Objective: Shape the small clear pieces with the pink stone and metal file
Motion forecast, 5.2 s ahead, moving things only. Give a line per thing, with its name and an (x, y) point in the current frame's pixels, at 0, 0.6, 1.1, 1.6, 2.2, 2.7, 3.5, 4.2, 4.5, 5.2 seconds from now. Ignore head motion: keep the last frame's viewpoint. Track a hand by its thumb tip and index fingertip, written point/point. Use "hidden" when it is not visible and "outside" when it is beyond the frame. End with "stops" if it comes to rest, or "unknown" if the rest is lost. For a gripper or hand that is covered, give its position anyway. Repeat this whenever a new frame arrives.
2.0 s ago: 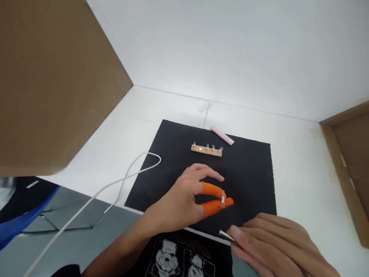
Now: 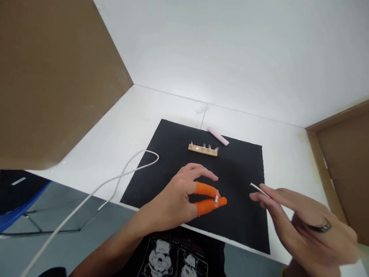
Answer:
thin metal file: (259, 190) (221, 223) (236, 204) (247, 191) (221, 213) (231, 200) (227, 200) (217, 215) (242, 190) (235, 196)
small clear nail tip on a peg: (217, 199) (217, 198) (217, 199) (217, 198) (216, 196) (216, 195) (210, 189) (212, 190) (213, 192) (213, 198)
left hand: (217, 202)/(219, 201) (219, 202)/(220, 202) (220, 202)/(220, 202) (218, 202)/(220, 200) (218, 200)/(220, 199) (218, 198)/(219, 198) (213, 193)/(213, 194) (216, 194)/(215, 194) (215, 194)/(216, 194) (216, 201)/(217, 200)
right hand: (260, 193)/(259, 194) (237, 218)/(231, 222) (247, 205)/(241, 207) (249, 195)/(245, 196) (233, 209)/(229, 210) (237, 205)/(233, 207) (232, 200)/(228, 202) (231, 208)/(225, 209) (245, 193)/(242, 192) (244, 198)/(238, 197)

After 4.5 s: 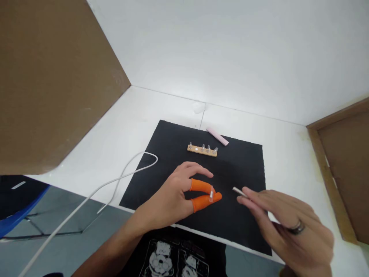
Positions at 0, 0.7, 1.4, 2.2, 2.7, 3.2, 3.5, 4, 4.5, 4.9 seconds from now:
thin metal file: (241, 193) (234, 200) (219, 221) (221, 222) (217, 227) (233, 206) (224, 223) (234, 198) (227, 172) (232, 161)
small clear nail tip on a peg: (212, 195) (213, 202) (214, 205) (214, 206) (215, 207) (215, 207) (215, 206) (214, 200) (199, 155) (200, 149)
left hand: (214, 198)/(215, 198) (215, 205)/(216, 204) (216, 208)/(217, 208) (215, 208)/(216, 209) (216, 209)/(217, 210) (217, 211)/(216, 210) (217, 209)/(217, 210) (217, 203)/(215, 204) (197, 152)/(198, 153) (197, 149)/(199, 148)
right hand: (244, 196)/(241, 196) (243, 202)/(237, 201) (233, 217)/(227, 220) (233, 219)/(229, 224) (230, 224)/(225, 225) (237, 212)/(231, 213) (236, 219)/(229, 223) (239, 202)/(234, 205) (234, 173)/(229, 171) (235, 163)/(232, 160)

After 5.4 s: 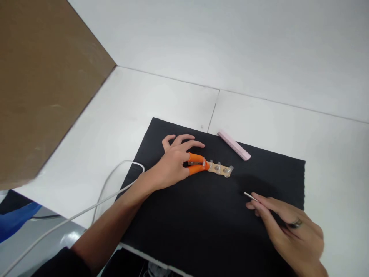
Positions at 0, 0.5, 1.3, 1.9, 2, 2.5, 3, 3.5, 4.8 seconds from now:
thin metal file: (252, 198) (248, 197) (246, 199) (240, 199) (239, 198) (232, 198) (228, 195) stops
small clear nail tip on a peg: (211, 163) (211, 163) (211, 163) (211, 163) (211, 163) (212, 167) (211, 166) (211, 168) (199, 196)
left hand: (203, 167)/(204, 167) (206, 173)/(204, 164) (212, 174)/(211, 163) (210, 169)/(210, 164) (210, 170)/(210, 164) (210, 169)/(211, 166) (210, 168)/(211, 166) (209, 167)/(212, 167) (203, 202)/(200, 190)
right hand: (258, 200)/(253, 196) (255, 201)/(249, 197) (250, 201)/(245, 197) (243, 201)/(236, 198) (243, 201)/(235, 197) (237, 202)/(229, 198) (232, 195)/(225, 191) stops

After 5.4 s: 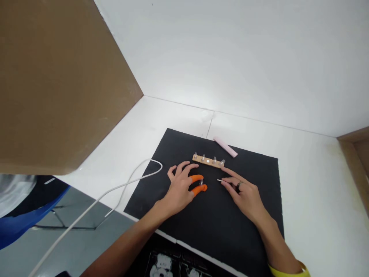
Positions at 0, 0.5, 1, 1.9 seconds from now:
thin metal file: (222, 182) (222, 182) (227, 180) (224, 253)
small clear nail tip on a peg: (202, 182) (203, 181) (202, 182) (192, 229)
left hand: (200, 184)/(201, 181) (200, 181)/(203, 181) (201, 183)/(202, 184) (197, 229)/(193, 232)
right hand: (224, 180)/(220, 180) (224, 181)/(219, 180) (226, 182)/(223, 181) (225, 250)/(214, 260)

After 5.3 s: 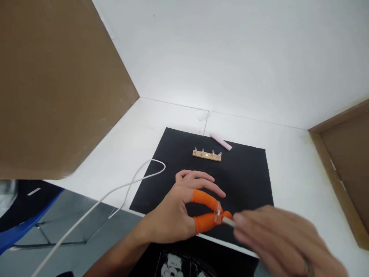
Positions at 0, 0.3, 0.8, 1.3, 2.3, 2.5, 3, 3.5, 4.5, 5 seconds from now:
thin metal file: (229, 222) (210, 260) (229, 229) (253, 205) (245, 222) (255, 209) (260, 200) (252, 231) (261, 209) (262, 202)
small clear nail tip on a peg: (219, 213) (220, 212) (221, 213) (223, 213) (222, 204) (220, 204) (226, 208) (225, 204) (227, 204) (227, 210)
left hand: (225, 220)/(218, 220) (225, 218)/(219, 218) (227, 220)/(221, 219) (227, 220)/(221, 217) (226, 209)/(220, 206) (225, 209)/(220, 207) (229, 212)/(225, 210) (229, 209)/(224, 209) (234, 210)/(227, 209) (231, 217)/(227, 214)
right hand: (245, 228)/(235, 233) (248, 251)/(232, 254) (240, 225)/(233, 228) (261, 210)/(255, 216) (243, 218)/(242, 215) (253, 212)/(253, 206) (257, 203)/(257, 199) (255, 224)/(249, 224) (263, 212)/(261, 208) (263, 209)/(257, 208)

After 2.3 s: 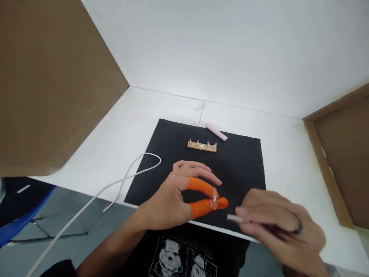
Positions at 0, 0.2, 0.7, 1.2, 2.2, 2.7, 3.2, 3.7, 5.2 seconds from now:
thin metal file: (238, 219) (249, 207) (254, 196) (245, 229) (254, 204) (256, 197) (254, 207) (239, 228) (245, 208)
small clear nail tip on a peg: (214, 199) (213, 200) (219, 204) (218, 199) (220, 200) (220, 206) (217, 217) (216, 215) (216, 213)
left hand: (219, 205)/(213, 203) (218, 205)/(212, 203) (222, 207)/(217, 206) (222, 205)/(217, 204) (227, 205)/(220, 204) (224, 212)/(219, 210) (222, 224)/(217, 221) (221, 224)/(214, 220) (223, 220)/(216, 219)
right hand: (236, 214)/(235, 213) (247, 209)/(247, 205) (251, 198)/(252, 196) (248, 222)/(242, 221) (256, 206)/(255, 204) (256, 203)/(251, 205) (253, 209)/(248, 213) (249, 222)/(241, 233) (250, 211)/(245, 219)

